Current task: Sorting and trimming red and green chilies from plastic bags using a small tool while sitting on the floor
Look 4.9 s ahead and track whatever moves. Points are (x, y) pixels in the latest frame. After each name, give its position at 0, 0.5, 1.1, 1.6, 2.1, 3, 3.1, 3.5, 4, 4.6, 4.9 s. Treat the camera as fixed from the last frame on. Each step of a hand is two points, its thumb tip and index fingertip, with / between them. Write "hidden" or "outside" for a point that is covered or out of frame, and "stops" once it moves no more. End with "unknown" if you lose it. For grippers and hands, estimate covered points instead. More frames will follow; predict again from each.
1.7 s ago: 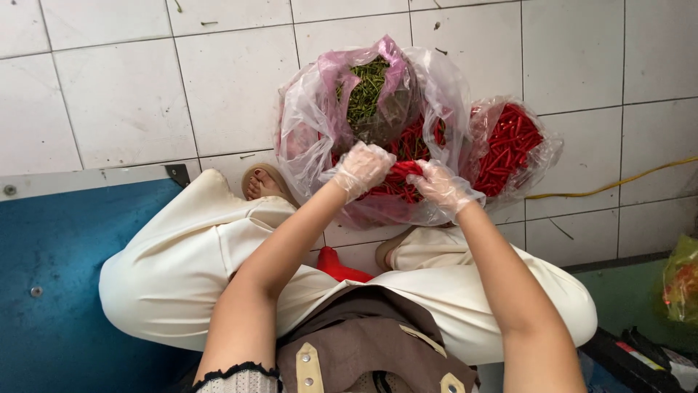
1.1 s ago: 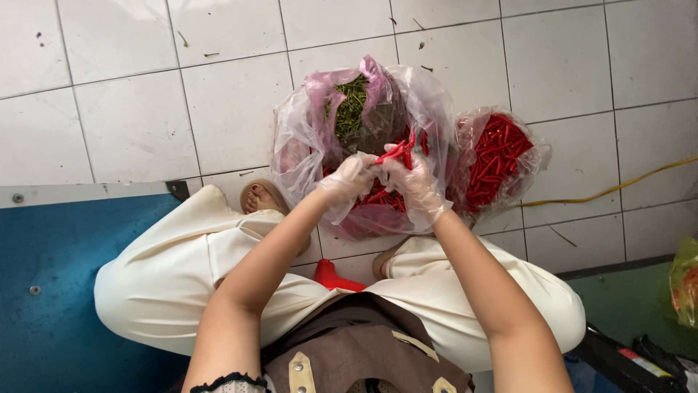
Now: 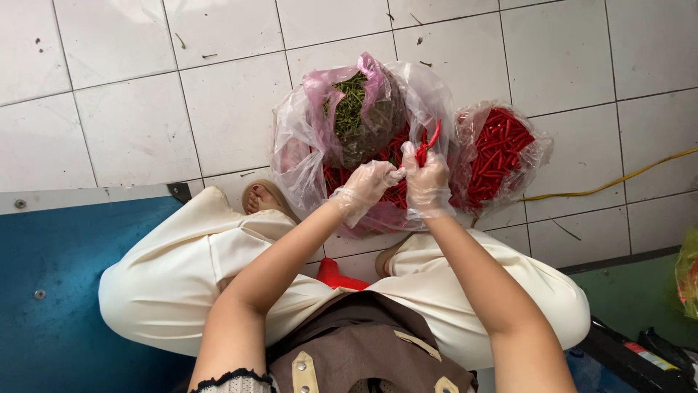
bunch of red chilies: (425, 147) (431, 148) (432, 151) (430, 145) (393, 173) (449, 154) (451, 156) (417, 156) (405, 156) (403, 161) (421, 155)
left hand: (403, 175)/(397, 176) (403, 167)/(402, 172) (398, 149)/(396, 150) (377, 177)/(396, 175) (392, 135)/(391, 134) (366, 132)/(371, 118) (361, 124)/(359, 109) (399, 161)/(403, 153) (392, 161)/(393, 152) (390, 191)/(378, 188) (382, 143)/(372, 116)
right hand: (403, 145)/(409, 157) (413, 143)/(416, 160) (428, 130)/(423, 147) (415, 136)/(415, 156) (380, 172)/(382, 181) (459, 127)/(453, 136) (468, 131)/(460, 139) (437, 131)/(429, 143) (394, 147)/(399, 152) (396, 141)/(401, 153) (438, 132)/(426, 141)

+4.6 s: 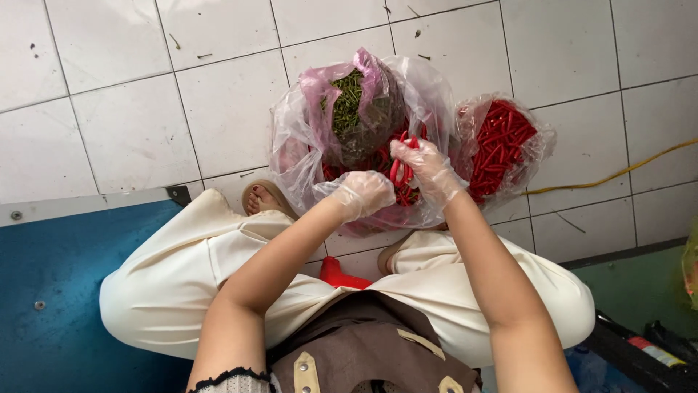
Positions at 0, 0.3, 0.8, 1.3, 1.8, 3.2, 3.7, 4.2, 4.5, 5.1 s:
bunch of red chilies: (402, 159) (421, 153) (408, 154) (409, 158) (414, 154) (412, 148) (418, 152) (414, 151) (454, 135) hidden
left hand: (391, 190)/(379, 187) (381, 141)/(371, 115) (402, 181)/(396, 173) (398, 180)/(404, 184) (395, 174)/(399, 176) (412, 165)/(407, 182) (414, 173)/(414, 178) (407, 180)/(411, 175) (378, 145)/(383, 169) (331, 123)/(328, 123)
right hand: (395, 139)/(400, 151) (438, 129)/(426, 138) (435, 134)/(414, 138) (404, 137)/(406, 151) (415, 129)/(408, 143) (432, 123)/(401, 135) (424, 125)/(423, 141) (438, 126)/(425, 140) (478, 111)/(453, 126) (523, 138)/(507, 143)

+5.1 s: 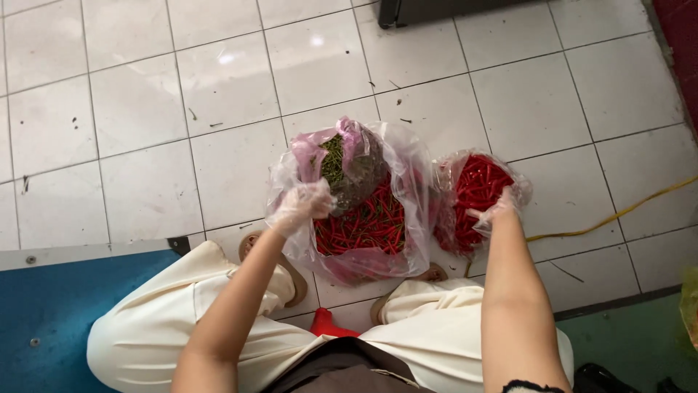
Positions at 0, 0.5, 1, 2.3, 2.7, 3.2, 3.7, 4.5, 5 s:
red chili pepper: hidden hidden hidden (383, 233) (389, 224) (395, 215) (360, 221) (360, 207) (375, 230)
left hand: (326, 186)/(325, 187) (356, 264)/(348, 262) (339, 195)/(325, 177) (374, 286)/(368, 239) (391, 316)/(400, 281) (393, 314)/(407, 286) (353, 253)/(343, 244) (375, 212)/(382, 214) (388, 244)/(388, 252)
right hand: (505, 187)/(494, 193) (365, 224)/(370, 215) (382, 263)/(387, 255) (388, 237)/(391, 237) (396, 231)/(400, 232) (401, 222)/(403, 220) (369, 227)/(364, 224) (381, 230)/(375, 222) (387, 224)/(382, 217)

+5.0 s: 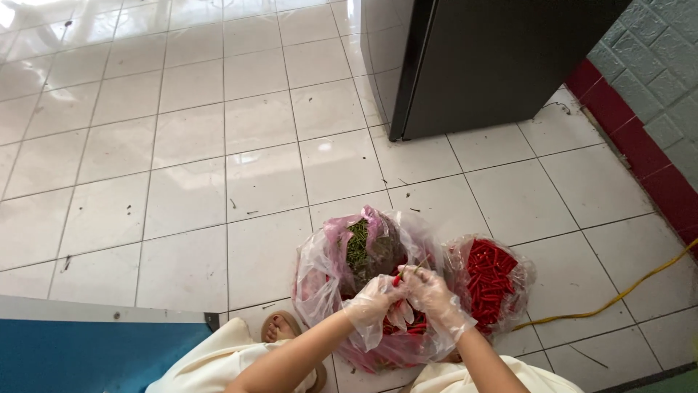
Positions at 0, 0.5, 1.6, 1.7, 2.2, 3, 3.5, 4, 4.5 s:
red chili pepper: (396, 281) (393, 276) hidden hidden (432, 285) (403, 299) (400, 291) (455, 305) hidden
left hand: (408, 293)/(409, 301) (407, 272)/(404, 271) (415, 294)/(411, 292) (415, 295)/(412, 299) (374, 246)/(369, 250) (392, 283)/(395, 277) (386, 282)/(387, 282) (407, 318)/(389, 316) (345, 274)/(349, 274)
right hand: (406, 276)/(401, 271) (402, 274)/(403, 274) (413, 307)/(409, 307) (407, 297)/(411, 300) (419, 283)/(415, 284) (410, 285)/(406, 284) (401, 298)/(397, 294) (464, 305)/(455, 304) (462, 285)/(460, 280)

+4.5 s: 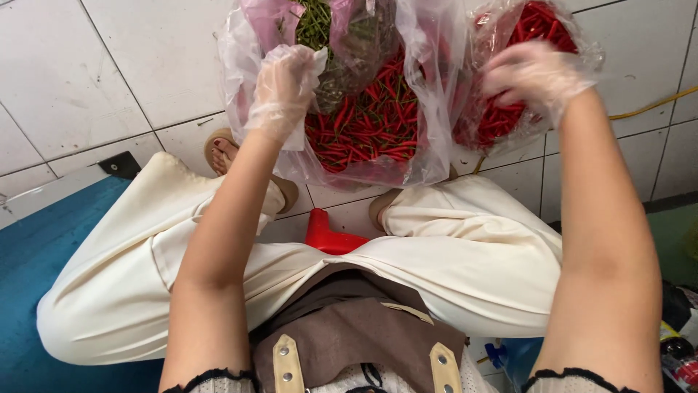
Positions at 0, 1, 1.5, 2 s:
bunch of red chilies: hidden (428, 108) (440, 98) (450, 105)
left hand: (305, 64)/(311, 65) (372, 135)/(394, 126) (412, 132)/(412, 136) (406, 130)/(410, 128)
right hand: (486, 87)/(485, 75) (411, 113)/(412, 125) (424, 97)/(420, 104) (452, 84)/(439, 97)

